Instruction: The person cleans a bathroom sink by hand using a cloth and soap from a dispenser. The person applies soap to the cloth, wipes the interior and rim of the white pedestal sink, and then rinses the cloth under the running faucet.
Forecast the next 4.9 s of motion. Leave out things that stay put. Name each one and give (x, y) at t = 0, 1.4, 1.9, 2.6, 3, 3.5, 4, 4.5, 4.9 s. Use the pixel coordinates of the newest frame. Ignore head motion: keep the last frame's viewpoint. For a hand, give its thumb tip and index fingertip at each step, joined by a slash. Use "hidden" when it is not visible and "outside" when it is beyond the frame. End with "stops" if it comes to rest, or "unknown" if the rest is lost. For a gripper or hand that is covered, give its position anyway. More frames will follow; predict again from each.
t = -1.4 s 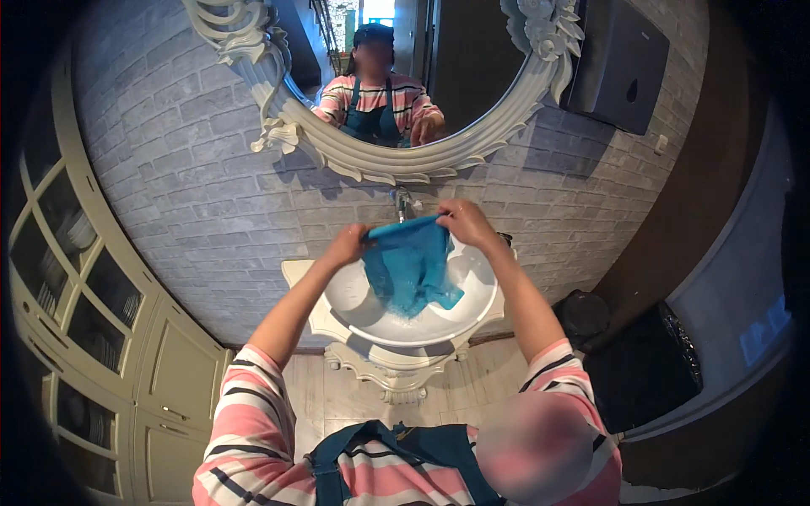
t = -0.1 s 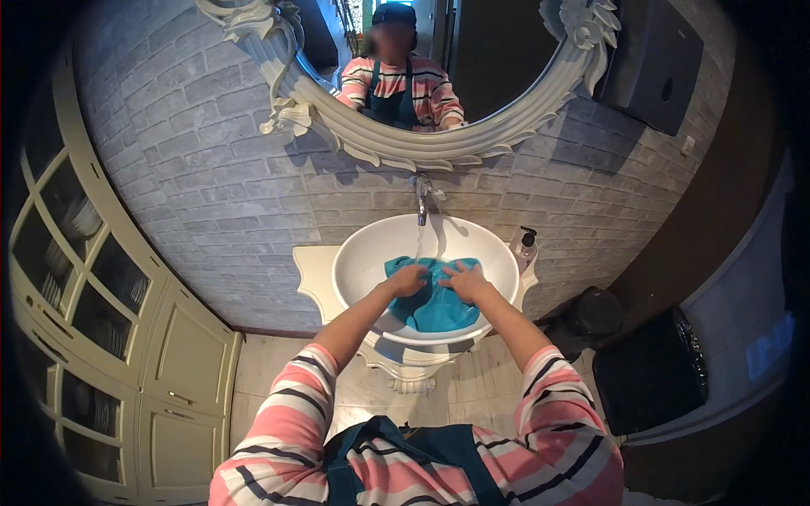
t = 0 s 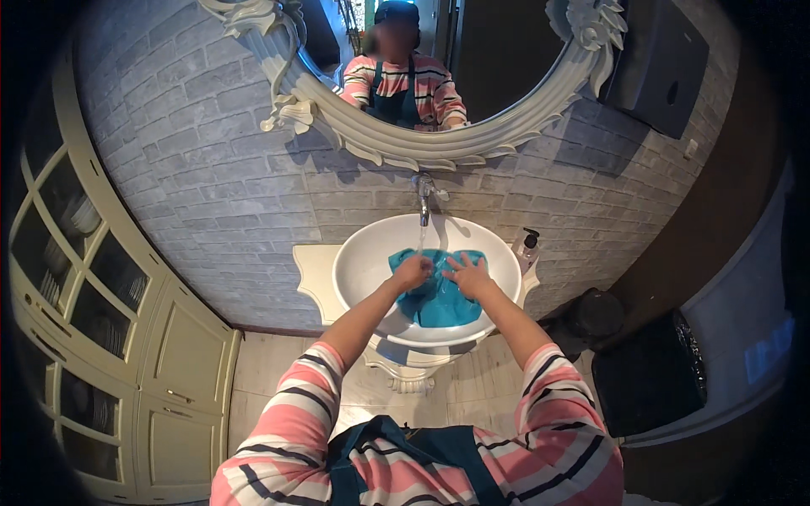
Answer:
teal cleaning cloth: (438, 293) (452, 275) (408, 277) (427, 283) (403, 295) (407, 294) (420, 233) (413, 279) (416, 302)
left hand: (430, 274)/(428, 271) (413, 251)/(413, 255) (387, 250)/(396, 246) (400, 292)/(394, 261) (379, 289)/(382, 275) (366, 292)/(369, 291) (377, 186)/(377, 181) (372, 248)/(373, 244) (398, 331)/(399, 309)
right hand: (460, 284)/(442, 275) (438, 265)/(427, 242) (379, 310)/(355, 292) (477, 289)/(469, 283) (430, 305)/(415, 290) (428, 306)/(429, 304) (488, 194)/(487, 194) (466, 262)/(467, 263) (431, 323)/(428, 303)

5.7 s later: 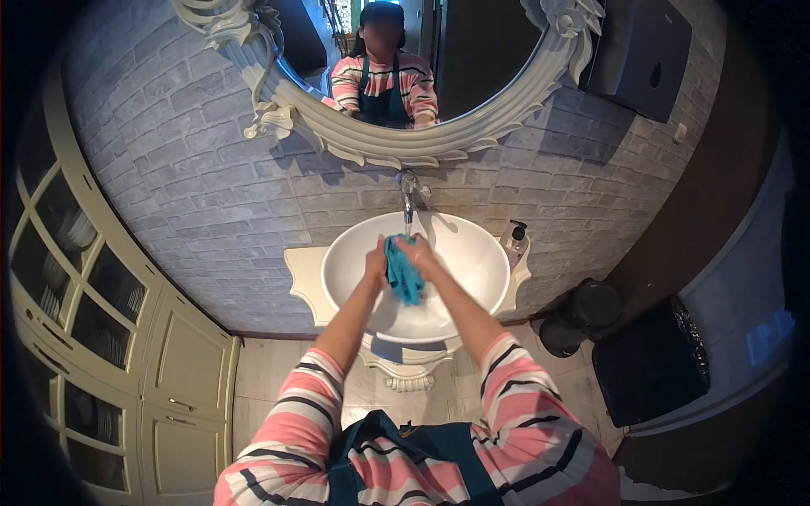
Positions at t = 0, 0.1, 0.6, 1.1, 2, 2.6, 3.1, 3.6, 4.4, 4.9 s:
teal cleaning cloth: (402, 271) (393, 288) (422, 291) (426, 289) (411, 290) (423, 272) (428, 265) (416, 260) (383, 298) (437, 263)
left hand: (373, 238)/(385, 248) (373, 247)/(386, 255) (415, 248)/(426, 255) (421, 249)/(430, 254) (408, 250)/(417, 254) (403, 242)/(413, 256) (405, 240)/(403, 248) (408, 221)/(413, 227) (366, 257)/(362, 262) (414, 259)/(413, 263)
right hand: (391, 239)/(401, 240) (379, 249)/(393, 249) (417, 242)/(422, 247) (419, 241)/(427, 244) (408, 241)/(415, 245) (436, 245)/(438, 251) (450, 245)/(448, 239) (433, 229)/(431, 218) (405, 318)/(396, 305) (458, 253)/(457, 248)

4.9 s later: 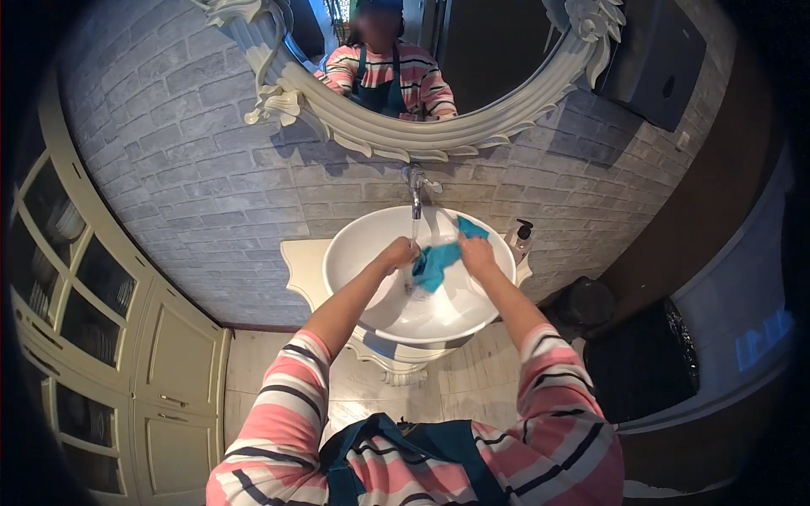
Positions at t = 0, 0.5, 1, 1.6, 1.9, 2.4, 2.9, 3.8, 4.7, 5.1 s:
teal cleaning cloth: (442, 258) (370, 301) (429, 278) (407, 269) (413, 248) (414, 266) (411, 252) (421, 245) (408, 253) (414, 254)
left hand: (419, 254)/(417, 257) (413, 230)/(414, 232) (434, 265)/(438, 253) (403, 246)/(399, 233) (417, 257)/(401, 249) (385, 242)/(401, 249) (421, 245)/(423, 246) (439, 261)/(434, 267) (404, 237)/(419, 248) (397, 230)/(414, 244)
right hand: (464, 248)/(462, 243) (372, 279)/(370, 269) (446, 255)/(447, 253) (392, 258)/(394, 245) (420, 229)/(420, 224) (422, 271)/(407, 264) (415, 229)/(405, 237) (410, 232)/(415, 232) (411, 223)/(406, 228) (411, 225)/(406, 232)

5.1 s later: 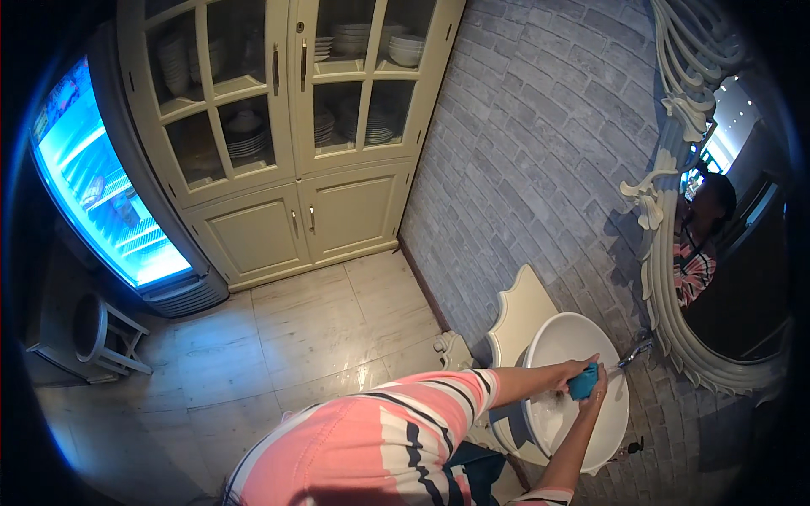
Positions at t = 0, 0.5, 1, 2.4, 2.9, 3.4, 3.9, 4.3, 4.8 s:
teal cleaning cloth: (583, 382) (588, 391) (591, 387) (586, 391) (581, 396) (584, 379) (587, 363) (590, 393) (591, 385)
left hand: (599, 359)/(590, 377) (597, 399)/(594, 402) (596, 399)/(593, 401) (596, 400)/(585, 410) (587, 405)/(583, 405) (600, 395)/(602, 369) (605, 372)/(599, 381) (599, 396)/(597, 399) (591, 401)/(587, 404)
right hand: (604, 365)/(595, 365) (597, 364)/(597, 368) (615, 380)/(610, 361) (615, 384)/(608, 372) (601, 367)/(598, 368) (620, 368)/(617, 372) (606, 367)/(596, 370) (611, 379)/(613, 364) (604, 364)/(601, 368)

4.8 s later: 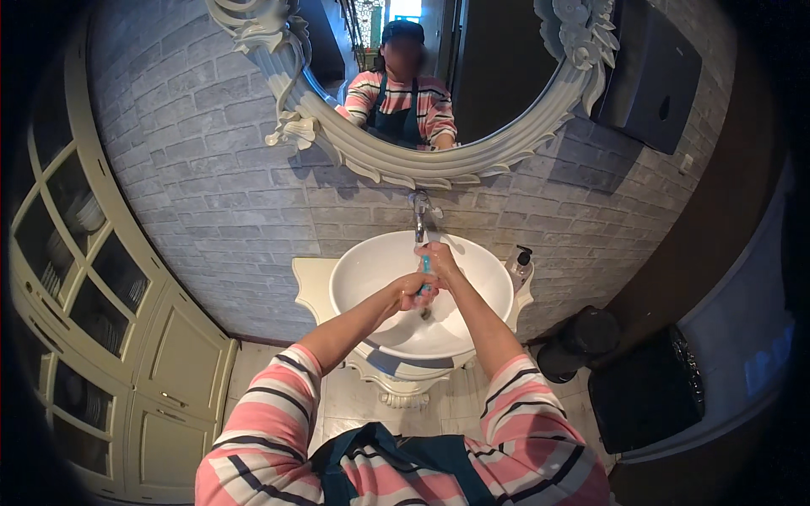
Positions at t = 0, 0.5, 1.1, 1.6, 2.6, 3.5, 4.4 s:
teal cleaning cloth: (425, 273) (435, 276) (468, 281) (467, 301) (370, 268) (375, 264) (367, 270)
left hand: (440, 282)/(440, 287) (444, 280)/(437, 280) (440, 281)/(443, 275) (439, 278)/(438, 285) (387, 289)/(373, 267) (384, 284)/(375, 272) (381, 288)/(371, 275)
right hand: (417, 250)/(420, 253) (433, 248)/(439, 247) (477, 255)/(481, 259) (470, 272)/(473, 275) (399, 248)/(399, 259) (406, 294)/(420, 271) (387, 279)/(396, 258)

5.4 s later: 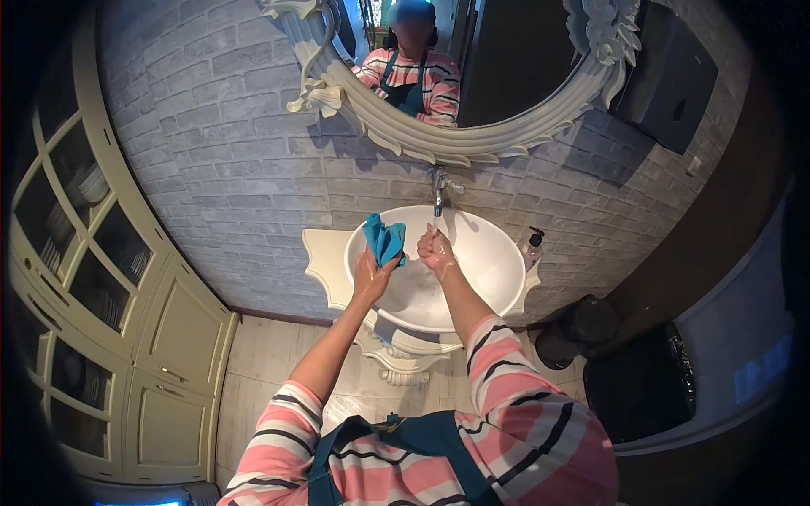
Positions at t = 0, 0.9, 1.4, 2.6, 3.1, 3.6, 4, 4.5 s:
teal cleaning cloth: (383, 239) (390, 241) (388, 242) (383, 242) (386, 243) (395, 251) (393, 253) (389, 289)
left hand: (396, 260)/(382, 242) (399, 260)/(386, 245) (399, 260)/(384, 245) (400, 259)/(386, 243) (397, 262)/(383, 246) (398, 272)/(382, 256) (401, 273)/(389, 252) (395, 312)/(381, 286)
right hand: (429, 221)/(431, 236) (458, 242)/(452, 238) (453, 203)/(459, 185) (441, 305)/(439, 295) (440, 311)/(441, 304) (434, 315)/(435, 304) (437, 328)/(436, 307) (429, 313)/(440, 287)

